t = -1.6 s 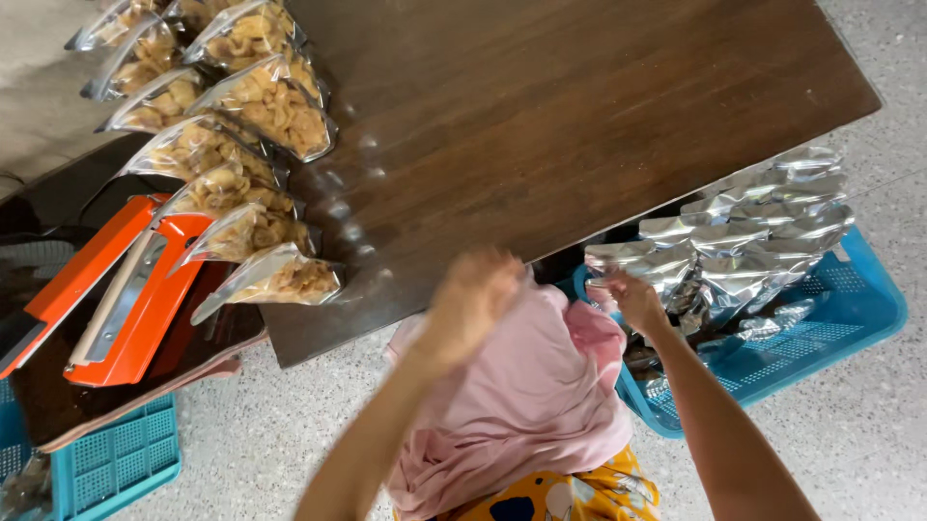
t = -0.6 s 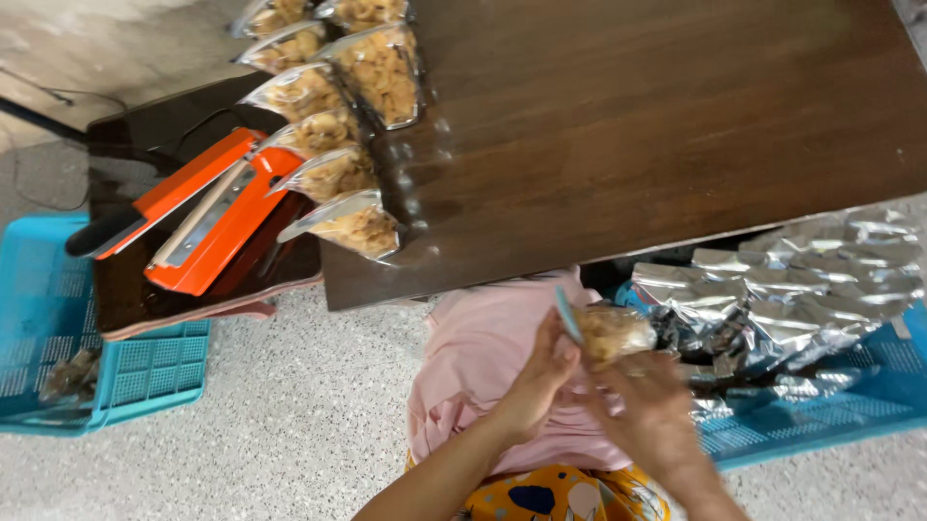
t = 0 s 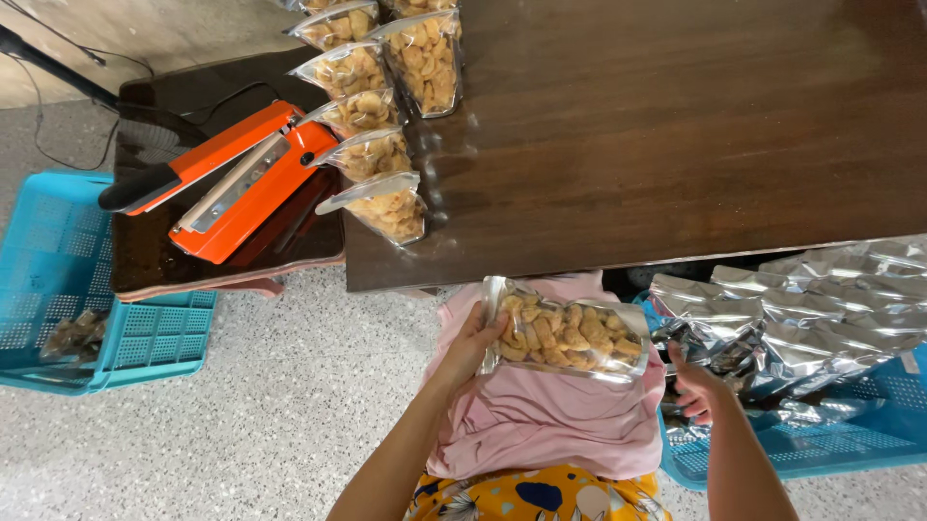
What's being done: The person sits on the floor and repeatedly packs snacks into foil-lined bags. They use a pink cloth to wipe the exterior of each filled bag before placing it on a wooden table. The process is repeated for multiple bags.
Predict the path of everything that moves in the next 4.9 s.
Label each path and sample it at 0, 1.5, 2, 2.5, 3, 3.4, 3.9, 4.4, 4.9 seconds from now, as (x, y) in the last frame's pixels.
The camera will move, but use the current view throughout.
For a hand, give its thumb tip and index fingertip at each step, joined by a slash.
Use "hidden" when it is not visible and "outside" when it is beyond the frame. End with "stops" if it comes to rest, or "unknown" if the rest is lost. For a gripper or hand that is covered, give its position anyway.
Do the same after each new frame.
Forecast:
pink cloth: (543, 405) (549, 371) (585, 367) (557, 373) (565, 372) (556, 380) (566, 382) (550, 388) (572, 386)
clear-front foil snack bag: (565, 333) (515, 321) (553, 286) (536, 304) (552, 308) (545, 312) (556, 302) (560, 304) (551, 335)
left hand: (502, 317)/(506, 305) (501, 317)/(498, 328) (494, 282)/(499, 280) (514, 299)/(521, 292) (511, 307)/(514, 292) (515, 310)/(519, 304) (510, 295)/(518, 293) (512, 308)/(514, 302) (513, 361)/(522, 354)
right hand: (674, 343)/(671, 380) (518, 337)/(534, 316) (726, 348)/(711, 324) (568, 307)/(572, 301) (627, 344)/(623, 367) (591, 294)/(601, 324) (627, 366)/(620, 351) (646, 290)/(645, 283) (618, 373)/(627, 389)

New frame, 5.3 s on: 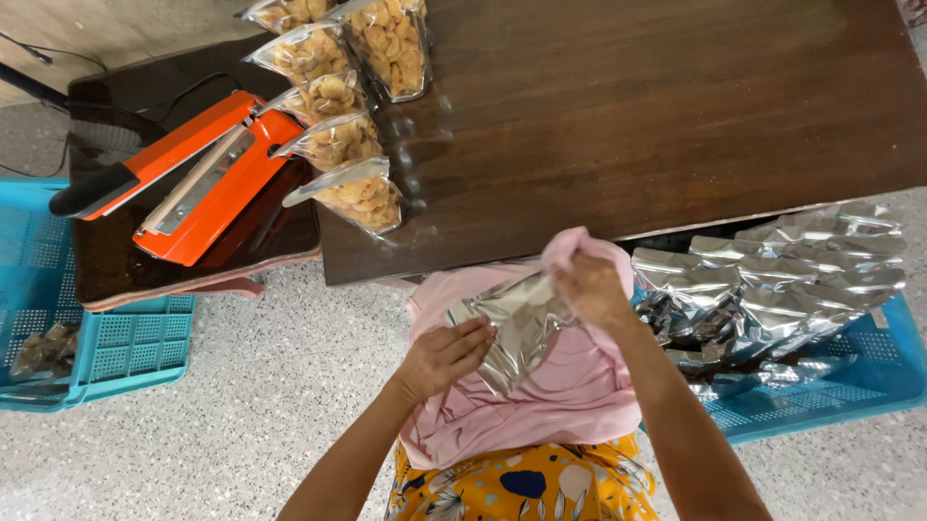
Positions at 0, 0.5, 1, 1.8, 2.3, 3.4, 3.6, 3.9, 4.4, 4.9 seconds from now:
pink cloth: (529, 379) (543, 363) (538, 383) (523, 384) (514, 385) (526, 386) (525, 386) (528, 385) (531, 381) (555, 373)
clear-front foil snack bag: (516, 326) (501, 320) (520, 334) (522, 339) (520, 343) (531, 344) (528, 340) stops
left hand: (479, 346)/(488, 340) (480, 342)/(490, 332) (498, 338)/(498, 340) (553, 290)/(551, 284) (535, 261)/(540, 258) (565, 288)/(565, 287) (558, 282)/(559, 281) (556, 279)/(556, 276) (545, 272)/(546, 270) (581, 282)/(547, 261)
right hand: (551, 271)/(559, 279) (554, 350)/(563, 346) (612, 281)/(604, 286) (586, 337)/(586, 328) (593, 358)/(614, 376) (577, 299)/(601, 317) (579, 313)/(597, 327) (597, 342)/(610, 360) (575, 302)/(603, 330) (683, 335)/(669, 335)

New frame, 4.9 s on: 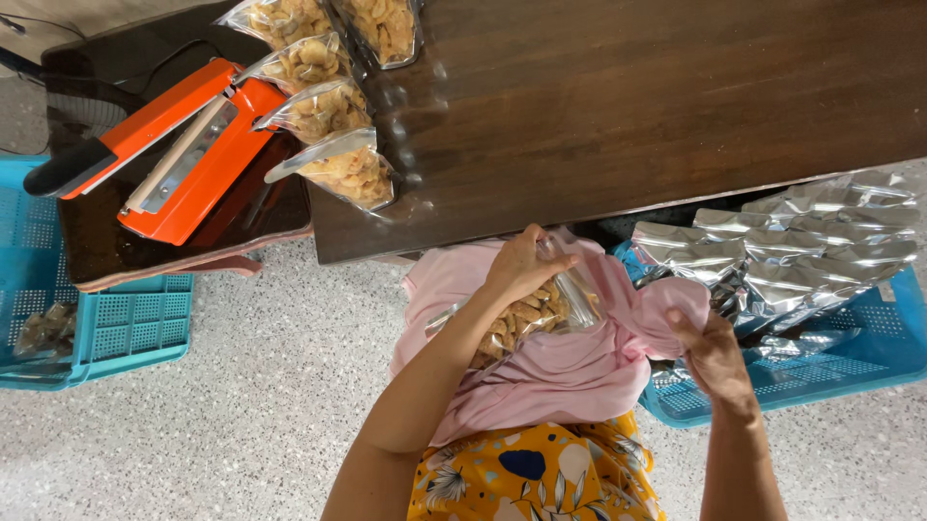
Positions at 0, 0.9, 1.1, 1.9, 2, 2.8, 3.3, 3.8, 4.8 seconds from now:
pink cloth: (550, 355) (536, 360) (536, 359) (532, 361) (531, 360) (528, 364) (518, 365) (522, 354) (526, 349)
left hand: (578, 262)/(543, 240) (579, 258)/(563, 253) (577, 258)/(559, 254) (579, 265)/(562, 247) (576, 267)/(563, 250) (559, 260)/(559, 236) (553, 255)/(556, 252) (555, 249)/(556, 246) (556, 245)/(559, 248)
right hand: (682, 315)/(668, 315) (591, 294)/(605, 279) (585, 287)/(599, 279) (573, 284)/(605, 282) (575, 284)/(603, 279) (568, 270)/(580, 268) (562, 261)/(564, 256) (571, 278)/(577, 277) (587, 311)/(588, 311)

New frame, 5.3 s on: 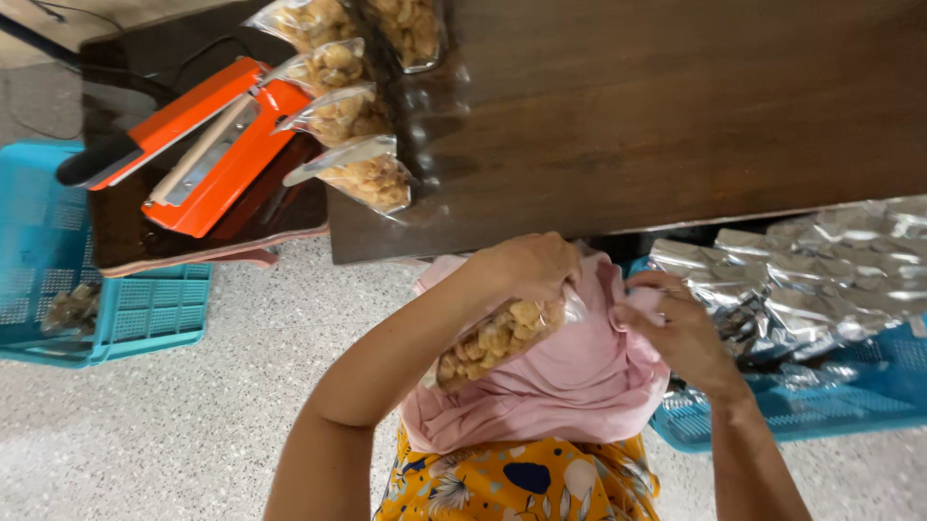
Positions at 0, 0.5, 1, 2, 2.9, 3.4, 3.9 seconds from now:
pink cloth: (550, 369) (541, 350) (553, 349) (610, 363) (540, 389) (613, 380) (616, 390)
clear-front foil snack bag: (500, 337) (445, 52) (428, 48) (434, 40) stops
clear-front foil snack bag: (721, 297) (721, 297) (721, 297) (773, 325) (646, 323) (623, 311) (651, 316)
left hand: (558, 297)/(574, 281) (399, 25)/(425, 0) (395, 35)/(408, 6) (650, 322)/(664, 304) (542, 304)/(543, 282) (523, 290)/(528, 274) (547, 293)/(551, 292)
right hand: (623, 316)/(627, 307) (687, 348)/(687, 358) (663, 369)/(668, 363) (724, 354)/(736, 351) (685, 360)/(669, 376) (883, 464)/(872, 431) (752, 438)/(763, 441)

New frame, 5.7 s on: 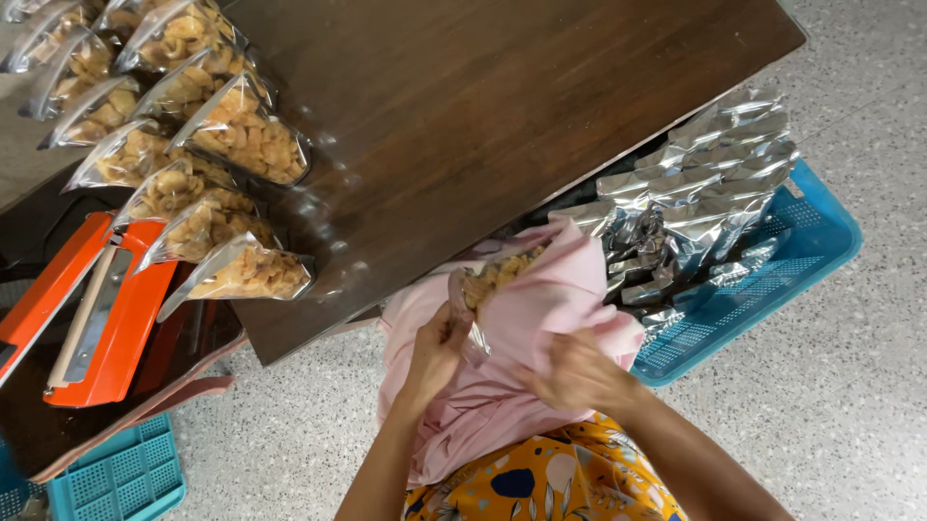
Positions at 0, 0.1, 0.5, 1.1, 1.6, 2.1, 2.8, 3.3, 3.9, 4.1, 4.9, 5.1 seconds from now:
pink cloth: (510, 347) (506, 348) (504, 363) (512, 345) (519, 367) (517, 371) (508, 380) (539, 344) (513, 385) stops
clear-front foil snack bag: (492, 285) (474, 278) (514, 287) (475, 348) (505, 315) (497, 309) (495, 322) (499, 355) (514, 342) (509, 338) (502, 336) (502, 330)
left hand: (464, 323)/(471, 316) (465, 328)/(471, 321) (462, 317)/(459, 314) (470, 345)/(474, 339) (469, 333)/(471, 324) (459, 326)/(460, 316) (466, 344)/(468, 338) (503, 345)/(528, 331) (529, 277)/(531, 271) (525, 274)/(528, 267) (521, 272)/(521, 267) (524, 270)/(518, 264)
right hand: (524, 362)/(543, 346) (496, 347)/(520, 344) (624, 258)/(608, 245) (495, 349)/(515, 342) (613, 287)/(592, 280) (594, 328)/(593, 314) (535, 266)/(531, 256) (676, 296)/(647, 275) (565, 303)/(574, 297) (548, 283)/(570, 297) (558, 300)/(578, 317) (608, 349)/(612, 362)

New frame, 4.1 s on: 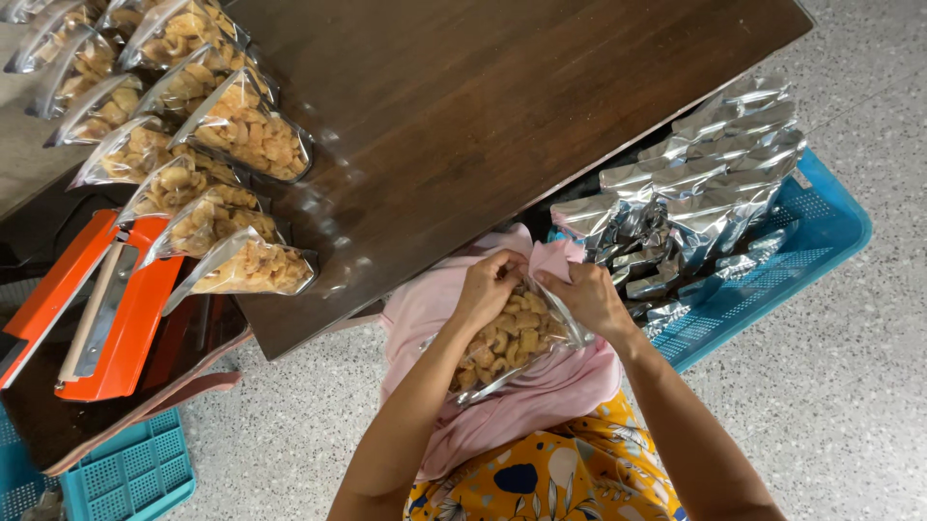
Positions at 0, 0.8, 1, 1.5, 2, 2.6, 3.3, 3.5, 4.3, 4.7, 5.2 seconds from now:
left hand: (522, 271)/(525, 263) (518, 269)/(517, 264) (520, 266)/(515, 260) (551, 278)/(523, 254) (563, 285)/(532, 257) (546, 282)/(537, 253) (531, 274)/(532, 264) stops
right hand: (545, 279)/(568, 292) (556, 296)/(576, 312) (607, 344)/(611, 357) (618, 321)/(613, 305) (603, 322)/(603, 297) (575, 328)/(579, 311) (553, 283)/(555, 270) (547, 283)/(550, 268) (578, 336)/(585, 332) (555, 299)/(565, 279) (547, 285)/(550, 280)

